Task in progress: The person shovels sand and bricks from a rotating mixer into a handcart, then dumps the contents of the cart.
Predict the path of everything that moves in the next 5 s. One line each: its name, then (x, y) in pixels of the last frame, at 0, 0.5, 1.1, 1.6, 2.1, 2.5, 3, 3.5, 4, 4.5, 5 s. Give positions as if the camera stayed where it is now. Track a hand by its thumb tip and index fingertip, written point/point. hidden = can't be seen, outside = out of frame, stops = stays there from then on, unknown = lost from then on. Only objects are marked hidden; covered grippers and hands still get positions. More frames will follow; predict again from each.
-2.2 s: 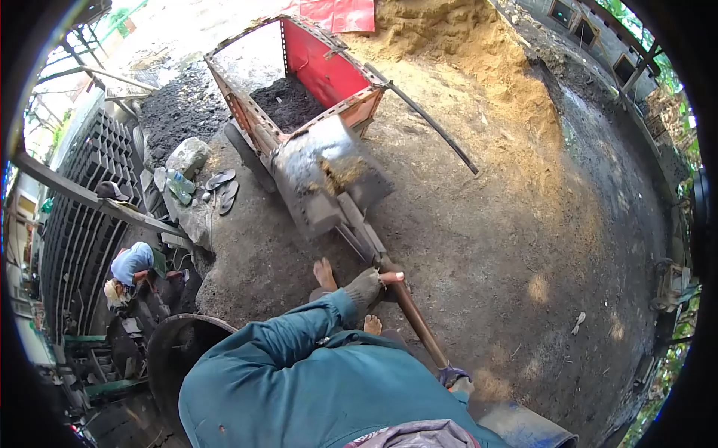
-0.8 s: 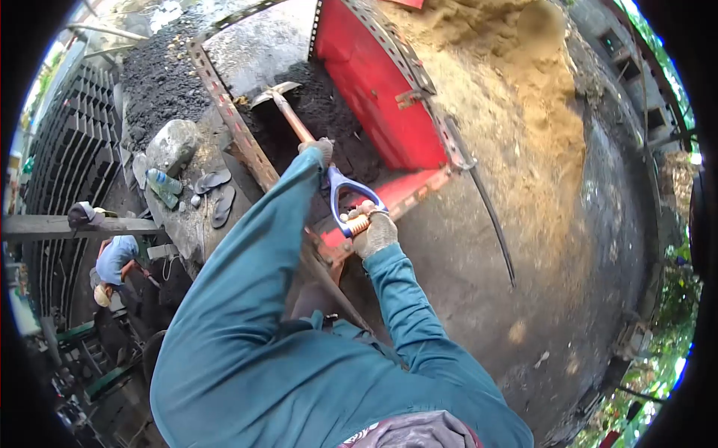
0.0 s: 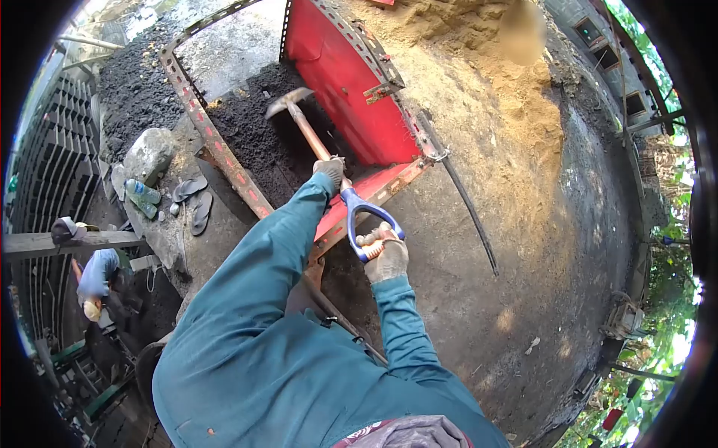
shovel with blue handle: (325, 159) (340, 173) (378, 279) stops
red and orange handcart: (305, 118) (305, 118) (308, 138) (306, 144) (304, 164) (305, 146) (280, 116) (259, 62) (250, 13) outside outside
left hand: (339, 159)/(342, 163) (372, 190)/(369, 194) (370, 358)/(363, 357) (383, 390)/(383, 391) (351, 421)/(366, 418) (347, 416)/(360, 408) (265, 399)/(279, 398) (193, 293)/(208, 299) (194, 135)/(208, 148) (182, 36)/(189, 43) outside
right hand: (386, 229)/(384, 230) (432, 237)/(423, 232) (395, 360)/(392, 369) (394, 375)/(389, 382) (417, 417)/(414, 404) (498, 298)/(507, 277) (458, 297)/(460, 278) (393, 182)/(397, 165) (355, 42)/(359, 39) outside outside

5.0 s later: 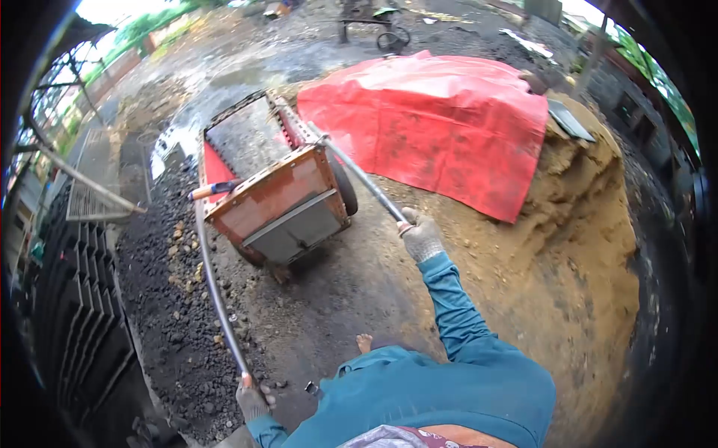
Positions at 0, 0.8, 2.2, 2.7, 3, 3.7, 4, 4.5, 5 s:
red and orange handcart: (273, 179) (221, 77) (214, 42) (213, 39) (212, 37) (211, 34) stops
left hand: (240, 371)/(253, 377) (193, 144)/(198, 149) (194, 65)/(194, 68) (202, 54)/(201, 57) (200, 53)/(199, 55) (203, 46)/(203, 48) stops
right hand: (402, 219)/(404, 209) (278, 83)/(282, 81) (233, 41)/(236, 41) (236, 37)/(238, 36) (229, 36)/(231, 35) (227, 33)/(228, 32) (225, 33)/(226, 32) stops

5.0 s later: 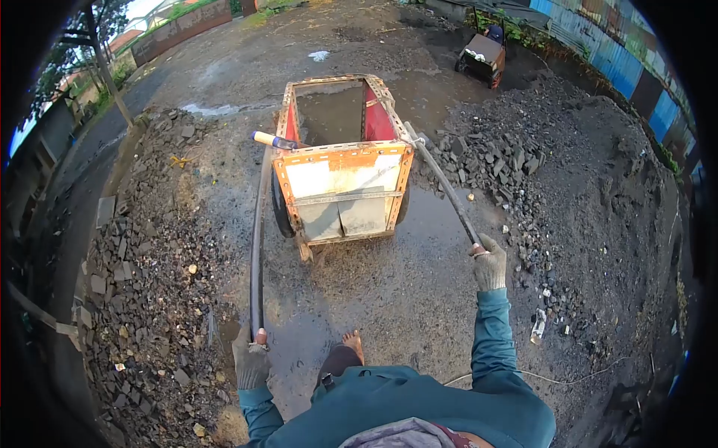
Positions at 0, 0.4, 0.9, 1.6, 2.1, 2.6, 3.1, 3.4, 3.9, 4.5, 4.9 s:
red and orange handcart: (341, 157) (321, 76) (313, 49) (303, 36) (301, 27) (298, 23) (304, 21) (309, 20) (314, 19) (327, 20) (333, 18)
left hand: (259, 328)/(257, 323) (265, 150)/(259, 149) (297, 83)/(290, 82) (278, 68)/(276, 71) (275, 51)/(275, 53) (270, 47)/(269, 49) (274, 44)/(275, 45) (278, 40)/(277, 42) (282, 37)/(283, 37) (301, 32)/(301, 33) (308, 29)/(309, 29)
right hand: (475, 245)/(478, 236) (409, 112)/(415, 111) (387, 63)/(391, 64) (339, 48)/(343, 49) (326, 37)/(329, 38) (311, 33)/(314, 34) (309, 30)/(312, 31) (308, 27)/(311, 28) (306, 25)/(310, 26) (328, 26)/(330, 27) (332, 23)/(334, 24)

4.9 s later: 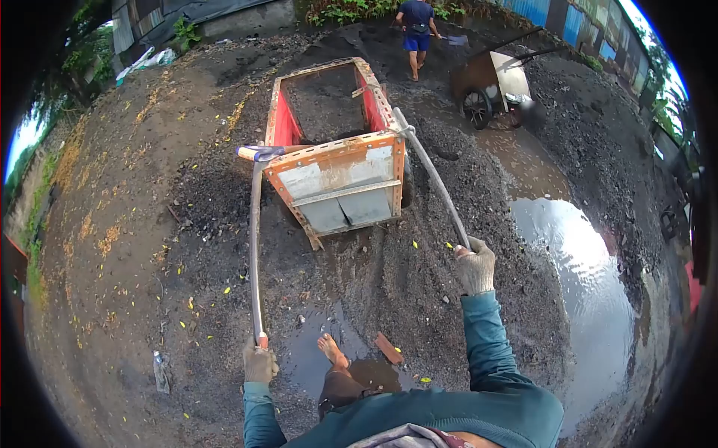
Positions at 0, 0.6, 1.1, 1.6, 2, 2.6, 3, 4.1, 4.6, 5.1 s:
shovel with blue handle: (285, 150) (285, 150) (285, 150) (285, 150) (285, 150) (285, 150) (285, 150) (285, 150) (296, 65) (294, 62)
red and orange handcart: (337, 149) (313, 104) (306, 83) (306, 73) (306, 71) (317, 79) (321, 87) (327, 86) stops
left hand: (265, 348)/(266, 340) (255, 237)/(255, 234) (252, 183)/(252, 181) (262, 143)/(263, 147) (261, 145)/(262, 147) (307, 147)/(307, 151) (302, 153)/(301, 156) (236, 140)/(237, 143) (291, 80)/(296, 74) (288, 72)/(288, 70)
right hand: (460, 247)/(465, 239) (402, 170)/(407, 171) (368, 127)/(373, 129) (356, 112)/(358, 113) (342, 105)/(346, 107) (383, 118)/(385, 119) (385, 122)/(386, 124) (305, 100)/(304, 102) (303, 84)/(298, 86) (300, 72)/(293, 73)

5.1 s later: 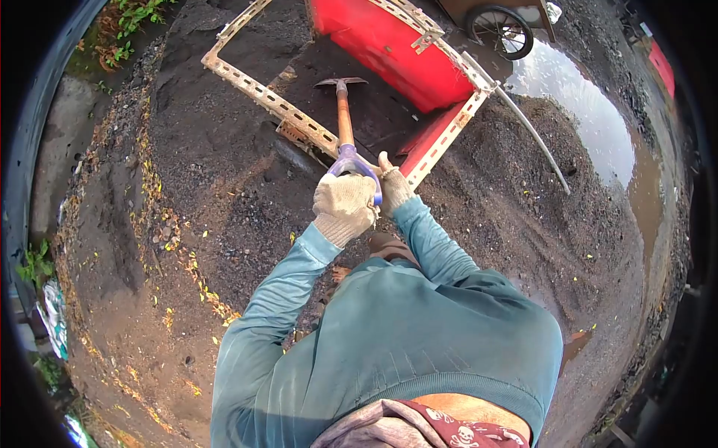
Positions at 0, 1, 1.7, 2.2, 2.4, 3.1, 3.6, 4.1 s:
shovel with blue handle: (346, 129) (264, 202) (245, 162) (220, 100) (209, 82) (186, 57) (166, 57) (98, 107)
left hand: (377, 199)/(372, 193) (216, 346)/(229, 336) (190, 265)/(200, 260) (160, 191)/(170, 184) (157, 167)/(167, 162) (136, 111)/(141, 113) (118, 118)/(123, 117) (56, 159)/(61, 162)
right hand: (383, 150)/(355, 161) (256, 156)/(260, 158) (204, 142)/(209, 140) (176, 80)/(179, 79) (171, 65)/(175, 65) (198, 28)/(197, 30) (174, 39)/(173, 40) (98, 96)/(98, 98)

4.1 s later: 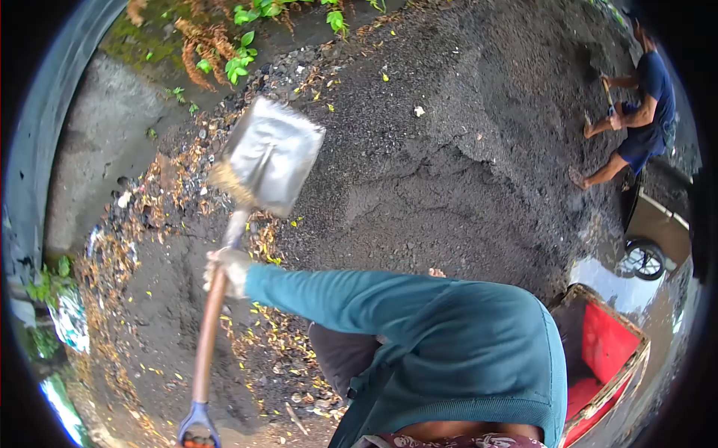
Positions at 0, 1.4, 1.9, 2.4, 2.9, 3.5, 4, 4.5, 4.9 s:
shovel with blue handle: (220, 286) (251, 241) (382, 210) (522, 305) (226, 282) (363, 251) (485, 303) (290, 241) (421, 218)
left hand: (169, 440)/(185, 438) (144, 394)/(159, 397) (266, 231)/(278, 244) (463, 280)/(456, 275) (158, 434)/(156, 431) (254, 275)/(261, 284) (413, 299)/(406, 292) (169, 329)/(180, 336) (313, 210)/(319, 225)
right hand: (213, 251)/(213, 254) (254, 211)/(253, 211) (395, 190)/(396, 190) (547, 301)/(540, 305) (227, 249)/(226, 253) (386, 227)/(385, 227) (518, 289)/(512, 295) (308, 214)/(306, 216) (435, 209)/(435, 209)

